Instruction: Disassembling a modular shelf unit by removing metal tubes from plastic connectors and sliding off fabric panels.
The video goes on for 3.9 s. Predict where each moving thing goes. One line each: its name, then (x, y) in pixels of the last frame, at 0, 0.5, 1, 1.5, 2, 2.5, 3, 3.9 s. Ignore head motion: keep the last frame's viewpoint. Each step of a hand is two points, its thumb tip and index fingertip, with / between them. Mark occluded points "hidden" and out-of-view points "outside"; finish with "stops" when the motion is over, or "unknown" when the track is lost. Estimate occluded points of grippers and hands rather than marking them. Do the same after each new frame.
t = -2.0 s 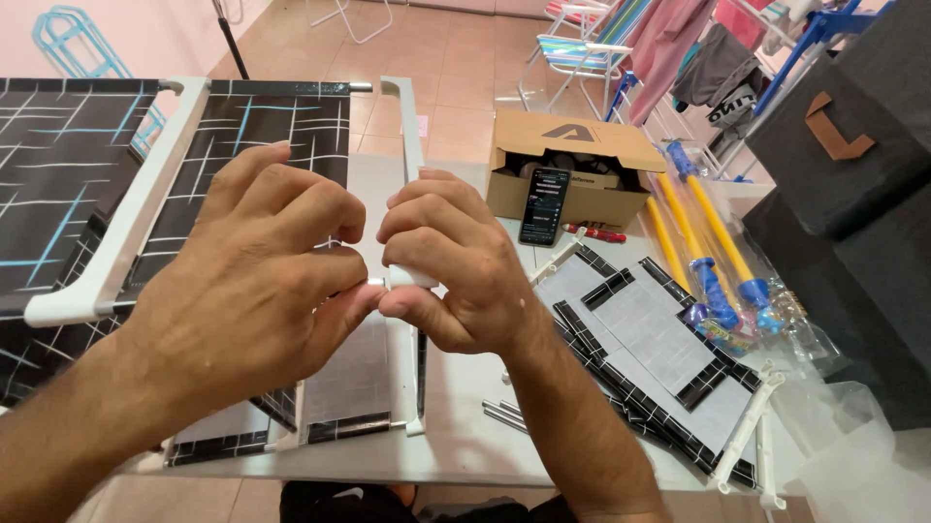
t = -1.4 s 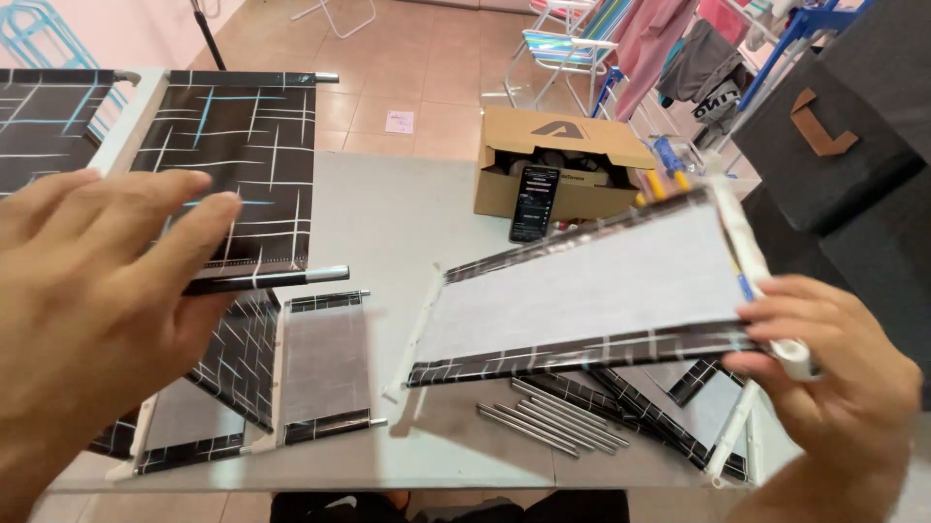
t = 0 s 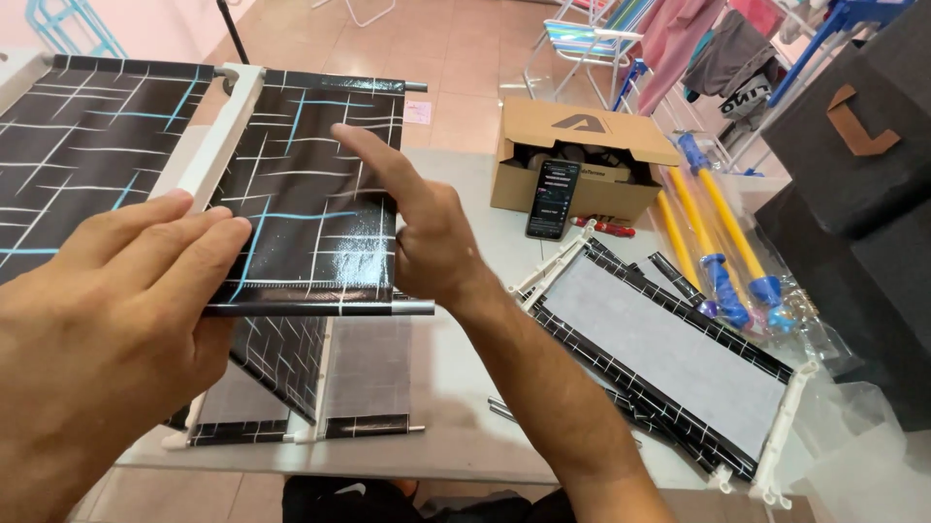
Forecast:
black fabric shelf unit: (167, 232) (170, 226) (162, 226) (171, 219) (179, 226) (197, 220) (185, 216) (178, 230)
small black patterned fabric panel: (313, 196) (331, 196) (336, 203) (316, 205) (528, 228) (754, 300) (636, 344) (645, 346)
small black patterned fabric panel: (368, 370) (368, 370) (368, 370) (368, 370) (368, 370) (368, 370) (368, 370) (360, 332)
left hand: (207, 263)/(239, 229) (215, 314)/(233, 201) (182, 290)/(233, 211) (133, 307)/(208, 214) (142, 255)/(198, 196) (145, 269)/(204, 205) (159, 223)/(207, 191) (90, 137)/(131, 120)
right hand: (341, 209)/(349, 130) (376, 211)/(362, 188) (393, 210)/(373, 195) (384, 191)/(375, 191) (564, 193)/(567, 184) (748, 264)/(738, 238) (610, 302)/(618, 271) (391, 333)/(399, 331)

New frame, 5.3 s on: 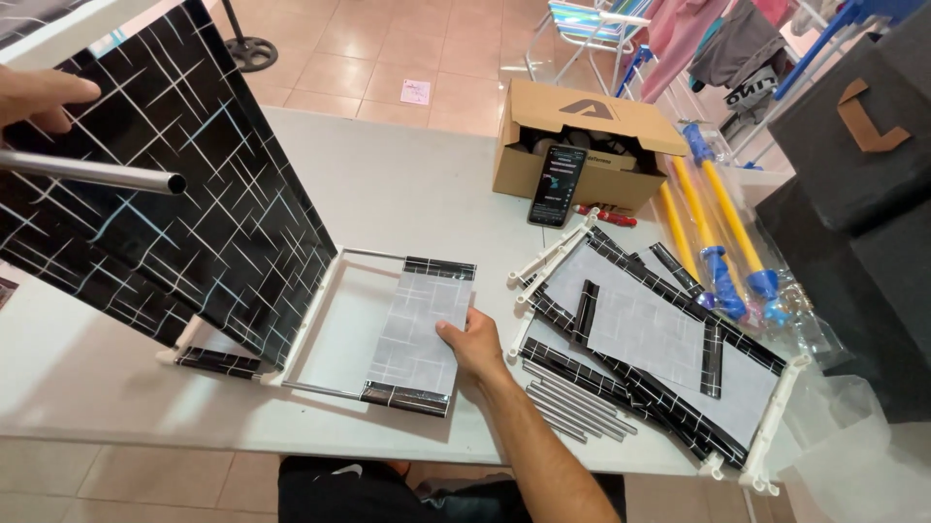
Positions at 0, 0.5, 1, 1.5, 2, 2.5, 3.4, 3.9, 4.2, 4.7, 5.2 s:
black fabric shelf unit: (167, 203) (179, 199) (197, 192) (199, 183) (216, 184) (198, 175) (272, 221) (255, 217) (232, 292) (277, 260) (277, 259)
small black patterned fabric panel: (422, 334) (515, 338) (651, 318) (644, 299) stops
short metal tube: (87, 170) (87, 170) (87, 170) (431, 189) (445, 181) (447, 170) (560, 370) hidden hidden hidden hidden
short metal tube: (390, 48) (390, 48) (390, 48) (390, 48) (390, 48) (390, 48) (390, 48) (390, 48) (390, 48) (390, 48) (473, 346)
right hand: (439, 324)/(442, 317) (552, 342)/(536, 321) (644, 299)/(646, 276) (512, 175)/(514, 133) (320, 171)/(370, 181) (327, 173)/(392, 185) (558, 383)/(559, 353) (529, 383)/(532, 374) (468, 392)/(443, 354) (401, 433)/(395, 387) (395, 376)/(392, 356)

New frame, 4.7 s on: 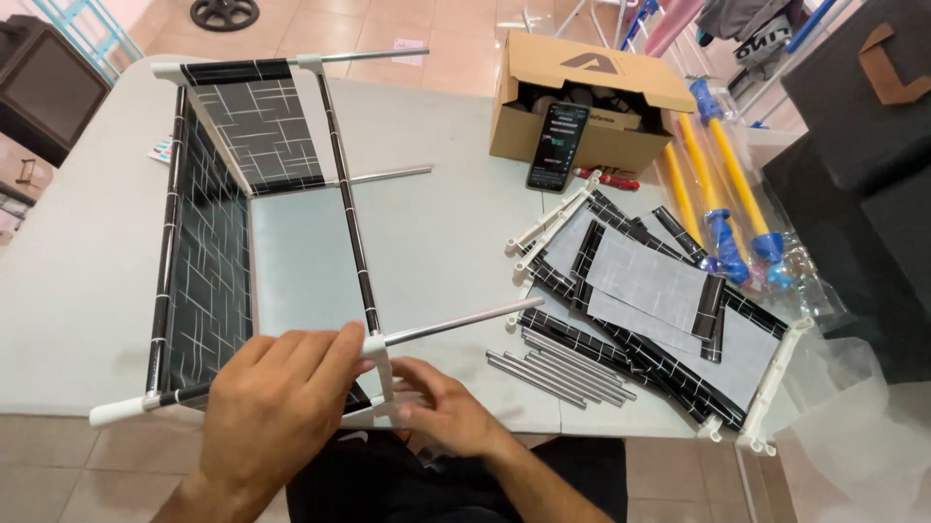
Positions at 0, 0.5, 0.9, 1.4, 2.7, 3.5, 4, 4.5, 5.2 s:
black fabric shelf unit: (255, 240) (257, 238) (277, 237) (274, 230) (250, 237) (231, 243) (225, 251) (242, 235) (213, 226)
short metal tube: (463, 320) (470, 328) (475, 347) (479, 351) (563, 342) hidden hidden hidden hidden
left hand: (374, 351)/(353, 332) (372, 363)/(352, 372) (374, 363)/(354, 374) (369, 364)/(354, 373) (366, 359)/(340, 353) (378, 364)/(359, 386) (382, 409)/(379, 431) (238, 194)/(158, 113) (281, 375)/(306, 342)
right hand: (399, 413)/(392, 365) (389, 359)/(386, 338) (380, 372)/(422, 366) (382, 375)/(434, 368) (567, 353)/(567, 343) (428, 347)/(390, 313) (381, 352)/(381, 328) (383, 346)/(395, 332) (378, 337)/(373, 274)

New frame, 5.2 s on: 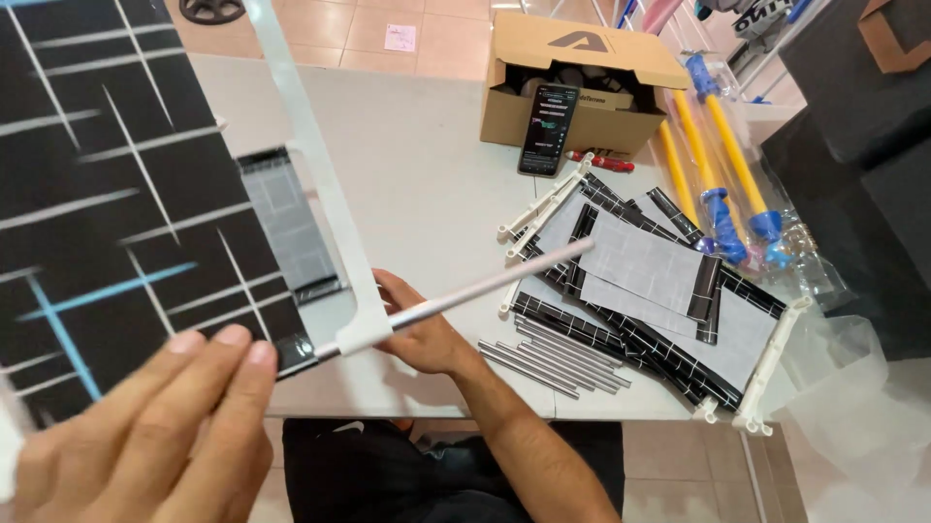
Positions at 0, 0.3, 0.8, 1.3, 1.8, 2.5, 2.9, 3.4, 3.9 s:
black fabric shelf unit: (182, 232) (204, 243) (227, 213) (233, 218) (234, 216) (221, 221) stops
short metal tube: (352, 140) (352, 140) (352, 140) (427, 312) (437, 309) (543, 336) hidden hidden hidden
short metal tube: (492, 282) (492, 282) (397, 361) (409, 347) stops
left hand: (243, 385)/(270, 351) (281, 398)/(313, 393) (297, 363)/(269, 315) (356, 327)/(340, 325) (352, 326)/(327, 323) (330, 377)/(323, 366) (338, 380)/(330, 374) (272, 376)/(244, 376) (367, 400)/(365, 400)
right hand: (362, 337)/(357, 273) (529, 307)/(466, 342) (421, 367)/(418, 358) (347, 339)/(371, 317) (355, 329)/(395, 323) (544, 353)/(536, 335) (536, 353)/(525, 354) (528, 356)/(522, 355) (469, 369)/(462, 366)

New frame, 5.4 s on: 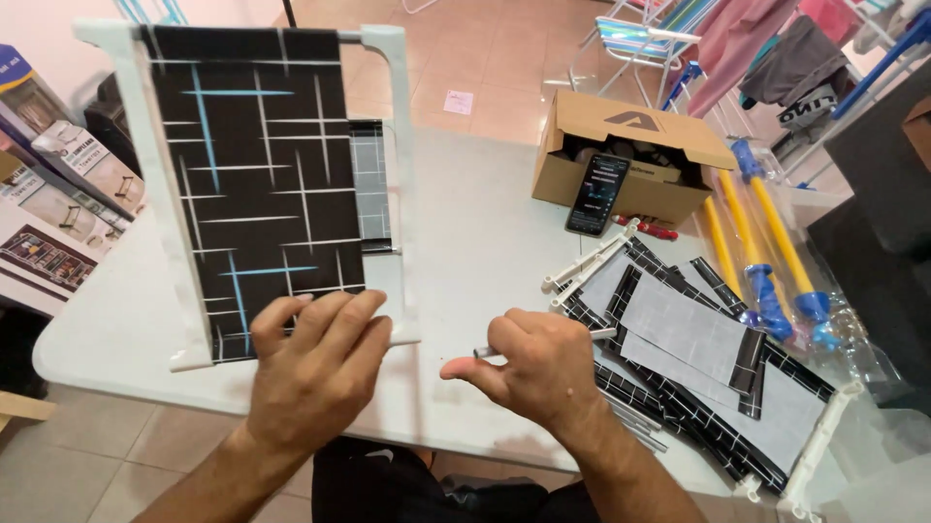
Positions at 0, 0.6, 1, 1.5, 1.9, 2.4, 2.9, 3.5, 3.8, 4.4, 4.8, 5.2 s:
black fabric shelf unit: (262, 203) (260, 214) (273, 204) (269, 233) (282, 271) (309, 259) (313, 252) stops
short metal tube: (545, 343) (571, 384) (583, 373) (594, 367) stops
left hand: (371, 310)/(377, 334) (380, 321)/(377, 350) (394, 328)/(385, 333) (404, 382)/(372, 382) (437, 459)/(427, 392) (402, 329)/(360, 337) (339, 379)/(316, 363) (364, 360)/(334, 371) (369, 364)/(338, 369) (370, 361)/(358, 362) (377, 357)/(348, 366) (383, 359)/(332, 368)
right hand: (443, 375)/(516, 361) (586, 400)/(566, 371) (579, 398)/(568, 374) (506, 376)/(506, 358) (453, 397)/(438, 350) (422, 429)/(415, 393) (428, 416)/(433, 385) stops

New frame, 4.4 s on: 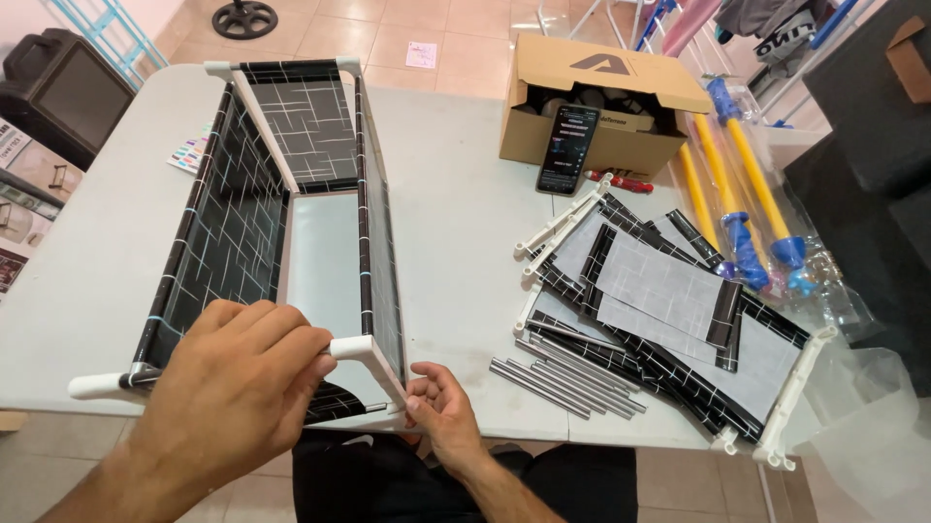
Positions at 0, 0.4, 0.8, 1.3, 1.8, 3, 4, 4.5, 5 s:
black fabric shelf unit: (276, 240) (271, 239) (274, 239) (281, 251) (249, 156) (302, 240) (301, 239) (305, 241) (285, 239)
left hand: (330, 360)/(317, 363) (336, 356)/(305, 368) (344, 357)/(287, 372) (220, 197)/(141, 201) (169, 153)/(156, 145) (206, 362)/(200, 328) (390, 366)/(364, 376) (403, 362)/(352, 381) (401, 419)/(400, 414)
right hand: (406, 399)/(411, 371) (407, 399)/(413, 371) (409, 395)/(415, 369) (420, 393)/(421, 367) (441, 377)/(449, 345) (404, 386)/(410, 353) (401, 390)/(411, 347) (401, 392)/(412, 349) (404, 389)/(417, 341)

